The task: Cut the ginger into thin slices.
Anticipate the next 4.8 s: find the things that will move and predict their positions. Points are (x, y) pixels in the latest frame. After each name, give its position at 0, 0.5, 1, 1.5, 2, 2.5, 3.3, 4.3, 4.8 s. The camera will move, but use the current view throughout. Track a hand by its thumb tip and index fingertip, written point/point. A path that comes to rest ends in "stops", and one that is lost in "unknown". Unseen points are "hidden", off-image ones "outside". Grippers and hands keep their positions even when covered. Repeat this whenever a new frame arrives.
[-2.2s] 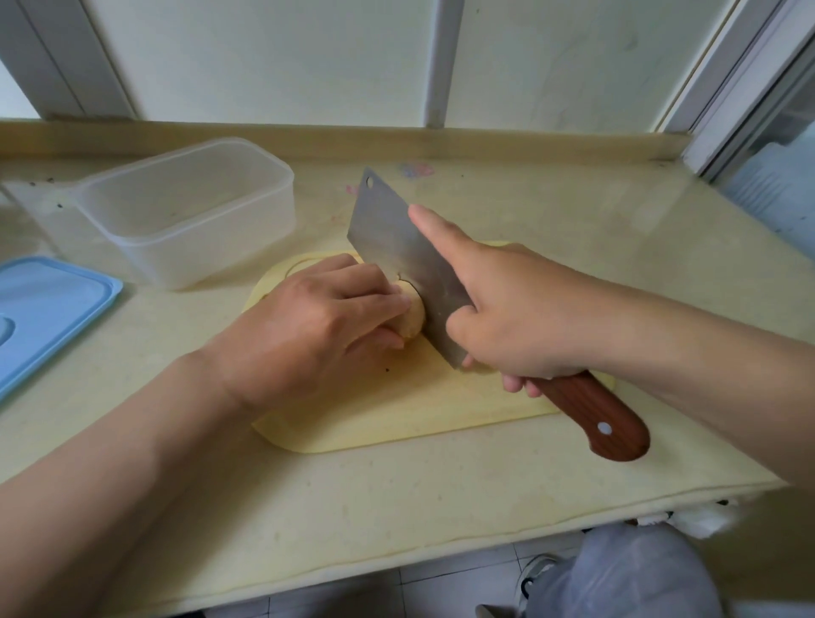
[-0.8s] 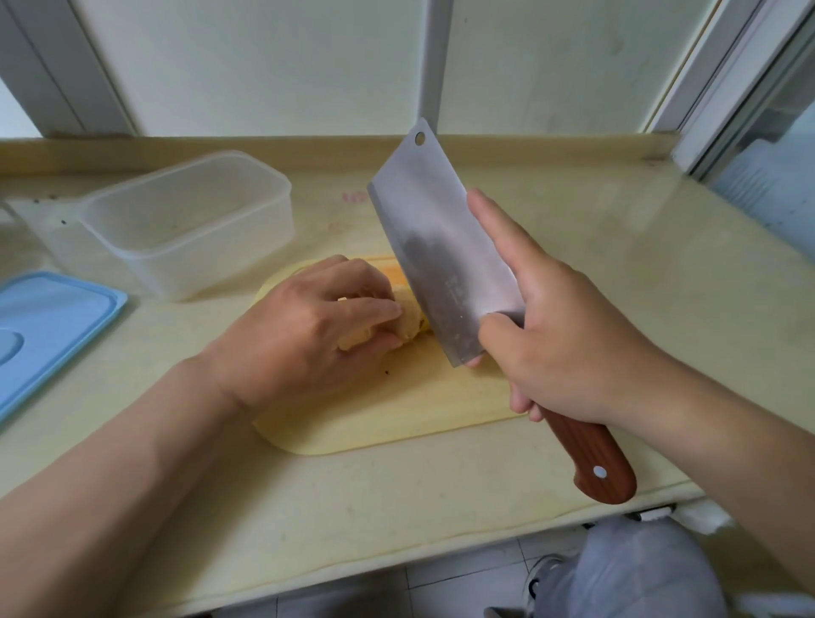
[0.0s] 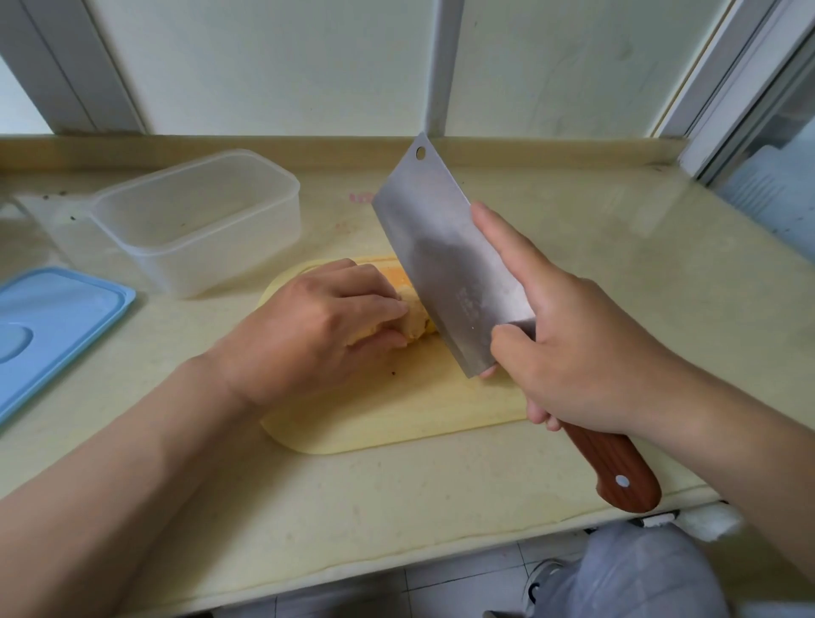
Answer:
cleaver with wooden handle: (469, 280) (455, 286) (408, 266) (437, 318) (465, 264) (460, 270) (457, 292) (407, 277) (429, 271)
right hand: (502, 328)/(454, 194) (487, 317)/(413, 200) (435, 304)/(375, 203) (465, 341)/(398, 230) (500, 302)/(458, 162) (496, 314)/(449, 171) (489, 323)/(429, 195) (437, 313)/(392, 204) (462, 297)/(413, 178)

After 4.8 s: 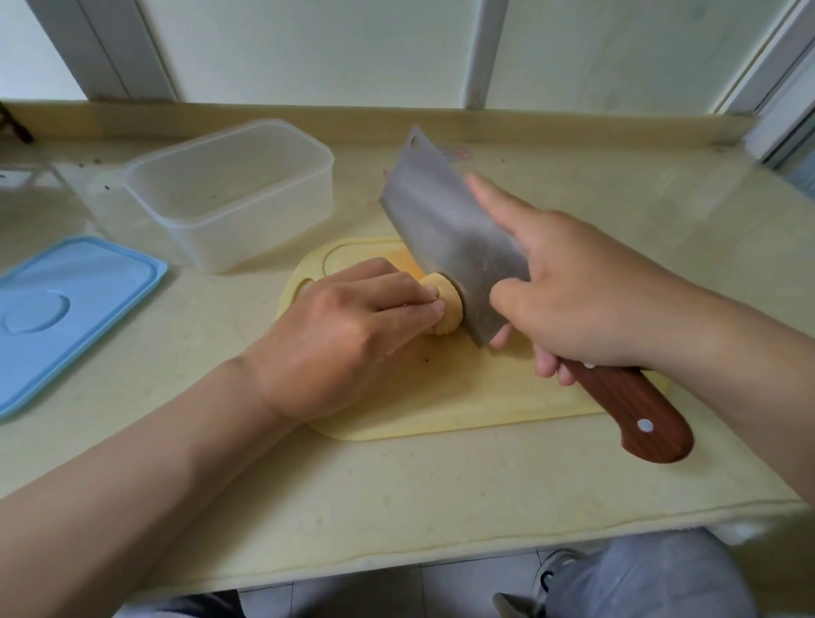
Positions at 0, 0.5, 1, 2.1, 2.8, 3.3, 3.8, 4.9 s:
cleaver with wooden handle: (471, 255) (494, 242) (495, 245) (517, 292) (430, 264) (470, 319) (495, 245) (501, 280)
right hand: (506, 284)/(459, 151) (534, 272)/(493, 127) (538, 276)/(493, 127) (552, 325)/(477, 170) (462, 301)/(404, 176) (497, 355)/(443, 218) (539, 276)/(499, 128) (544, 303)/(491, 163)

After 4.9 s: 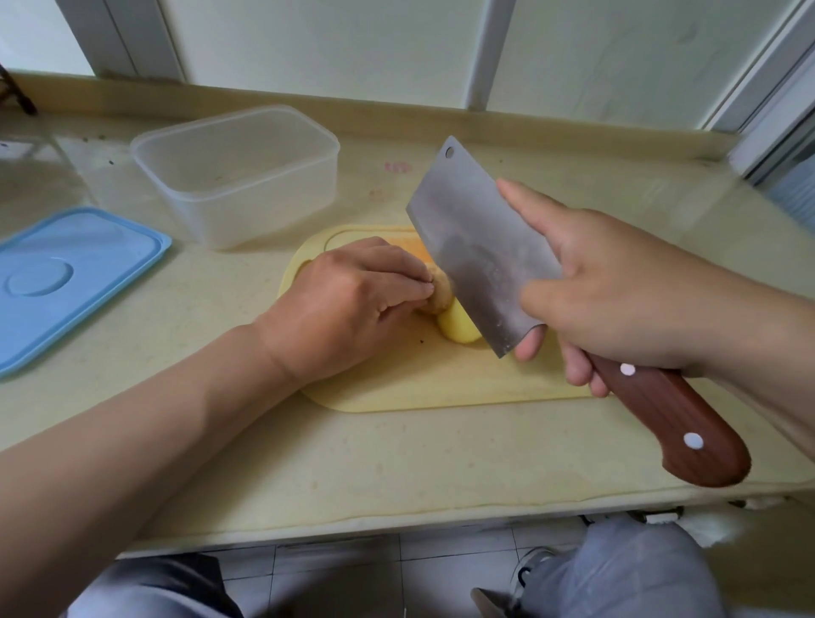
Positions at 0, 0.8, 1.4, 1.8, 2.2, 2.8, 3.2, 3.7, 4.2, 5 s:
cleaver with wooden handle: (497, 265) (469, 280) (496, 263) (501, 258) (483, 257) (453, 242) (470, 234) (472, 250) (484, 264) (469, 261)
piece of ginger root: (438, 292) (400, 293) (397, 294) (371, 271) (358, 283) (396, 280) (398, 284) (408, 294) (411, 294) (415, 294)
left hand: (416, 290)/(425, 290) (392, 304)/(395, 279) (380, 301)/(389, 275) (383, 245)/(384, 251) (366, 263)/(358, 261) (382, 281)/(390, 271) (389, 286)/(388, 277) (390, 298)/(400, 284) (402, 303)/(403, 289) (401, 303)/(410, 288)
right hand: (536, 288)/(492, 154) (499, 303)/(444, 208) (529, 289)/(472, 181) (532, 295)/(473, 172) (512, 296)/(463, 163) (474, 287)/(444, 124) (497, 283)/(477, 116) (502, 298)/(472, 144) (513, 311)/(481, 155) (493, 306)/(466, 162)

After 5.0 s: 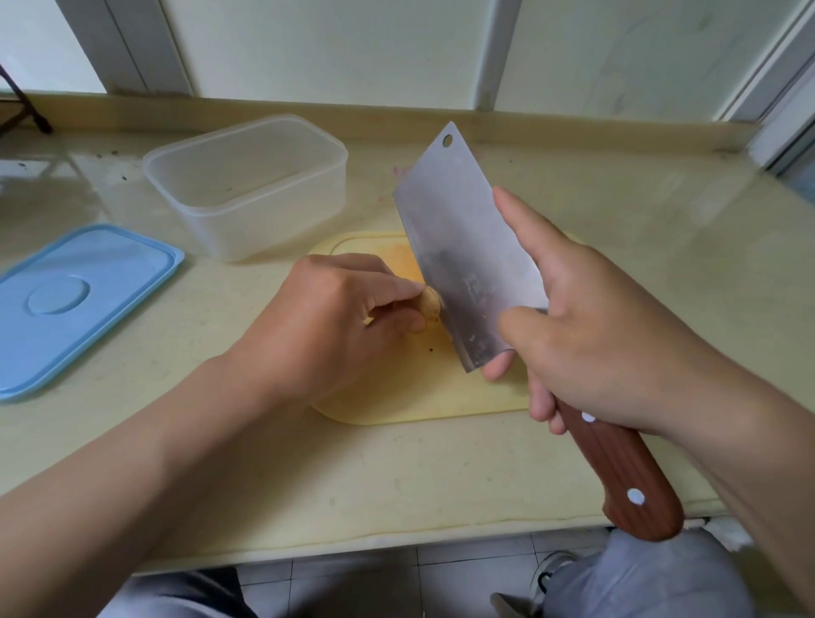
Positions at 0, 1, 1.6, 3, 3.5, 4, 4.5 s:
cleaver with wooden handle: (484, 270) (461, 275) (454, 262) (382, 228) (436, 238) (466, 226) (478, 233)
piece of ginger root: (428, 303) (415, 295) (435, 298) hidden (404, 292) (406, 296) (416, 311)
left hand: (414, 313)/(423, 297) (407, 298)/(419, 277) (422, 307)/(428, 305) (400, 286)/(410, 286) (386, 270)/(390, 272) (391, 277)/(398, 280) (405, 298)/(410, 288)
right hand: (509, 315)/(478, 169) (486, 305)/(449, 172) (488, 294)/(422, 163) (433, 297)/(392, 174) (480, 275)/(439, 143) (499, 269)/(469, 118) (507, 285)/(477, 125)

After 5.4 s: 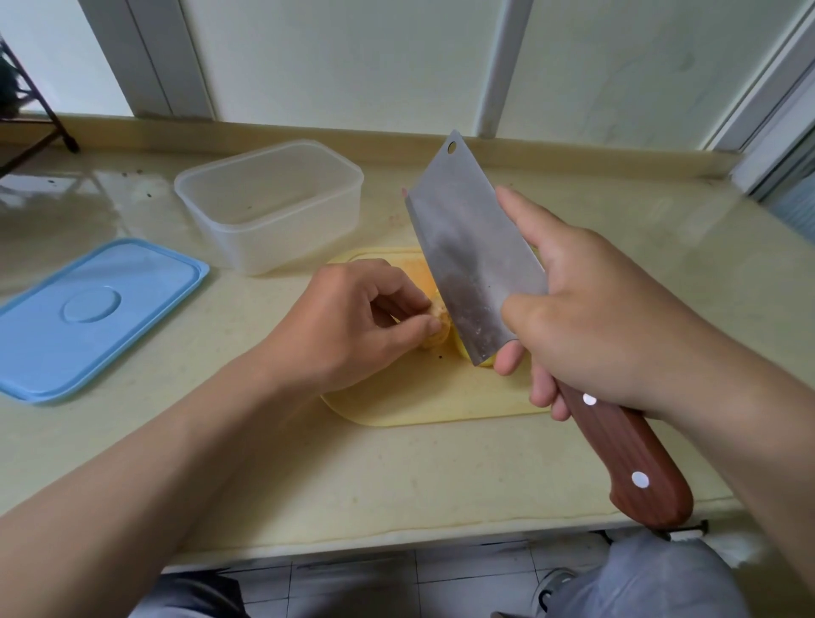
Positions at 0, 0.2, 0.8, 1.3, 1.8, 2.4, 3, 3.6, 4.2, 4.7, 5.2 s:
cleaver with wooden handle: (489, 268) (483, 266) (499, 295) (452, 272) (450, 269) (402, 258) (393, 251) (400, 250) (492, 269) (489, 279) (487, 284)
piece of ginger root: (438, 326) (437, 325) (436, 324) (427, 323) (427, 324) (411, 323) (408, 325) (417, 333) (428, 323) stops
left hand: (430, 322)/(428, 311) (428, 320)/(424, 310) (429, 317)/(433, 300) (423, 313)/(422, 302) (424, 311)/(424, 304) (408, 308)/(406, 311) (405, 308)/(397, 312) (408, 311)/(405, 312) (418, 306)/(419, 310) (418, 330)/(421, 311) (409, 340)/(420, 314)
right hand: (518, 310)/(485, 170) (512, 310)/(477, 169) (531, 326)/(482, 184) (484, 300)/(440, 175) (483, 302)/(448, 180) (436, 305)/(400, 183) (419, 298)/(401, 181) (428, 302)/(404, 186) (529, 296)/(493, 179) (522, 309)/(461, 220) (515, 317)/(478, 215)

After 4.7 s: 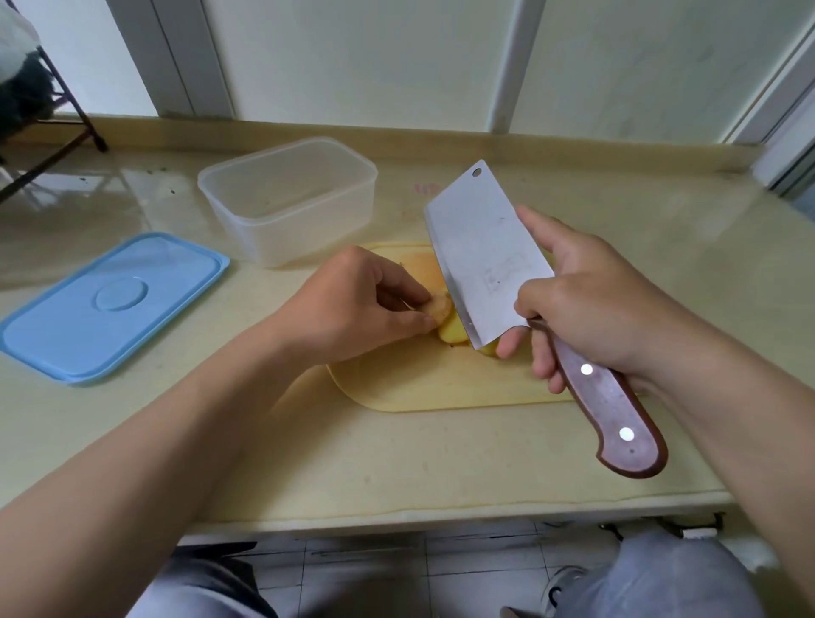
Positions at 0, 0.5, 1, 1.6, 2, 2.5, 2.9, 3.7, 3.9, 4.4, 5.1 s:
cleaver with wooden handle: (499, 270) (498, 275) (500, 288) (496, 291) (491, 286) (491, 279) (491, 282) (451, 257) (444, 257) (427, 252) (440, 251)
piece of ginger root: (438, 311) (437, 314) (438, 315) (437, 315) (434, 314) (434, 315) (432, 313) (422, 308) (420, 306) stops
left hand: (429, 320)/(433, 302) (420, 330)/(431, 305) (422, 326)/(433, 311) (423, 324)/(434, 307) (422, 324)/(431, 305) (423, 326)/(427, 309) (420, 322)/(422, 308) (407, 311)/(409, 306) (405, 309)/(408, 305) (400, 305)/(400, 302) (407, 304)/(409, 302)
right hand: (532, 299)/(472, 212) (525, 307)/(489, 207) (527, 323)/(495, 212) (522, 317)/(477, 239) (516, 315)/(464, 254) (519, 309)/(474, 214) (519, 311)/(475, 218) (483, 286)/(447, 176) (476, 284)/(441, 174) (455, 279)/(422, 165) (470, 282)/(438, 168)

